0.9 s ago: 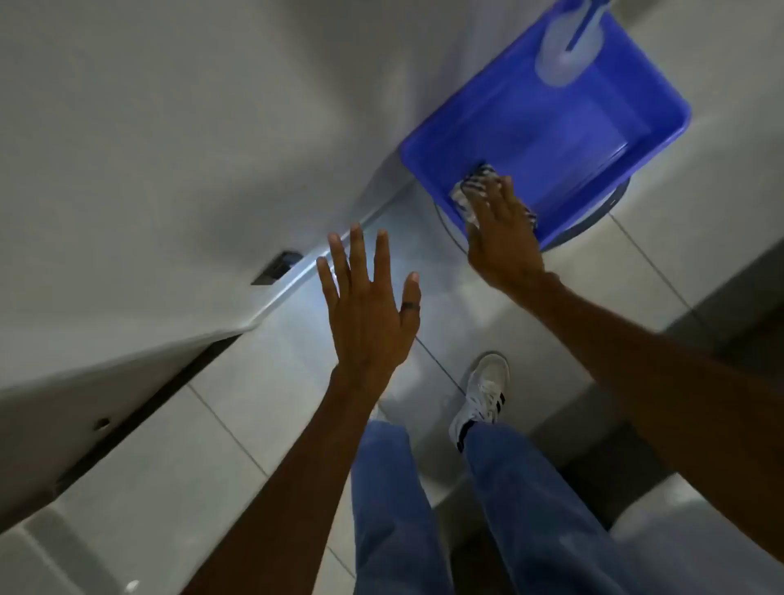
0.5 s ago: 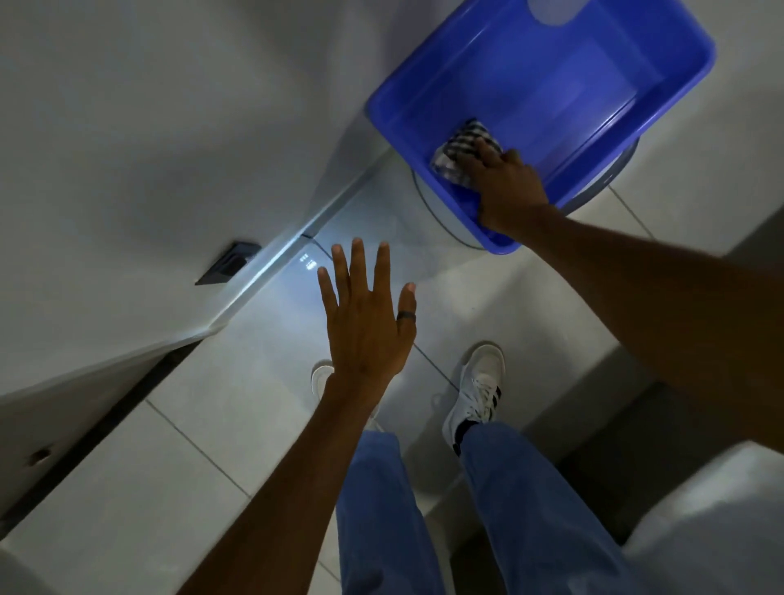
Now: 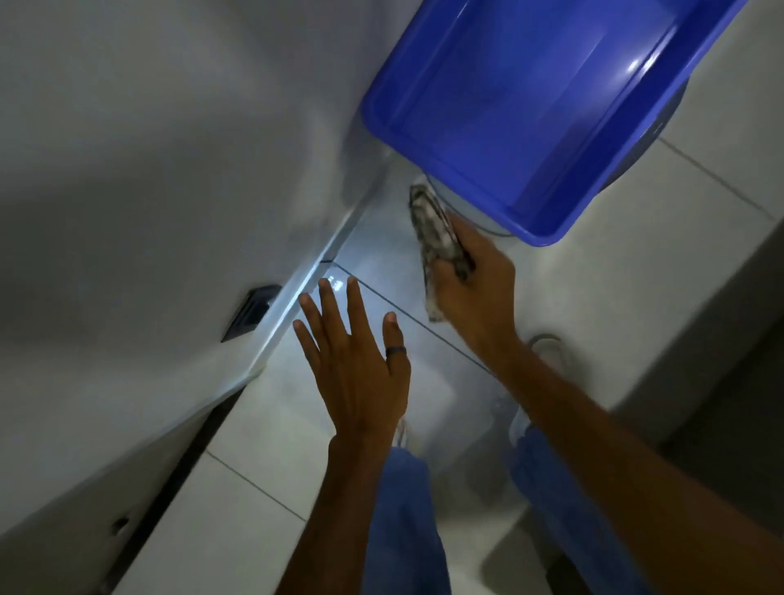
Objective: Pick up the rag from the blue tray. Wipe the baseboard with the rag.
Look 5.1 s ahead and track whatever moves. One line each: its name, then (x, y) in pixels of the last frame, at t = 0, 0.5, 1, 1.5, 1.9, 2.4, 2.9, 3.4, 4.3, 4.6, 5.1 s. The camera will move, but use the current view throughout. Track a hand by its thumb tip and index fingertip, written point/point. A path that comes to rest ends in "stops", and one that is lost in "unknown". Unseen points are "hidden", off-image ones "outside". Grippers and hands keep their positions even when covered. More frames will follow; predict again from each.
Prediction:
black and white checkered rag: (436, 245) (397, 260) (380, 195) (373, 190) (355, 215) (379, 175) (343, 244) (332, 261) (311, 292) (342, 238) (256, 381)
left hand: (387, 315)/(344, 279) (376, 242)/(361, 196) (360, 197)/(367, 150) (335, 225)/(343, 183) (320, 253)/(317, 209) (303, 277)/(299, 238) (326, 246)/(328, 202) (329, 241)/(329, 195) (241, 330)/(232, 304) (243, 331)/(246, 296) (241, 330)/(240, 301)
right hand: (442, 258)/(443, 221) (393, 269)/(395, 249) (363, 203)/(376, 192) (361, 196)/(381, 183) (343, 216)/(361, 204) (365, 182)/(389, 172) (327, 246)/(347, 229) (386, 151)/(401, 146) (289, 292)/(317, 280) (324, 237)/(349, 227) (255, 360)/(258, 351)

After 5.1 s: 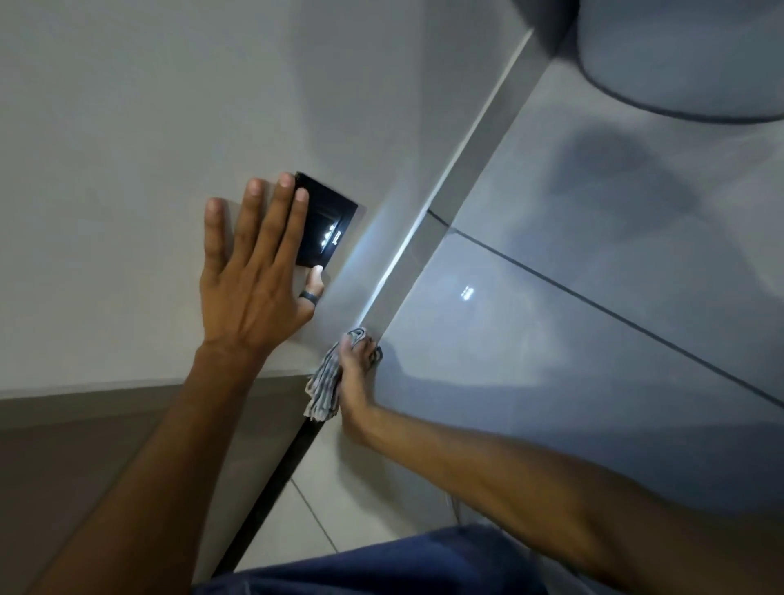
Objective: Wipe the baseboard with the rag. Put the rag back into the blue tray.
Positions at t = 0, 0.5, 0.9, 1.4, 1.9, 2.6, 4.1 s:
black and white checkered rag: (338, 372) (411, 235) (353, 343) (424, 238) (354, 343) (441, 208) (489, 101)
left hand: (299, 256)/(282, 181) (306, 255)/(278, 187) (308, 254)/(277, 182) (306, 255)/(278, 182) (306, 256)/(280, 181) (362, 205)/(332, 123) (453, 58)/(398, 3)
right hand: (337, 337)/(351, 341) (422, 224)/(449, 218) (343, 352)/(382, 326) (389, 229)/(432, 234) (364, 301)/(367, 331) (418, 165)/(445, 194) (501, 102)/(494, 61)

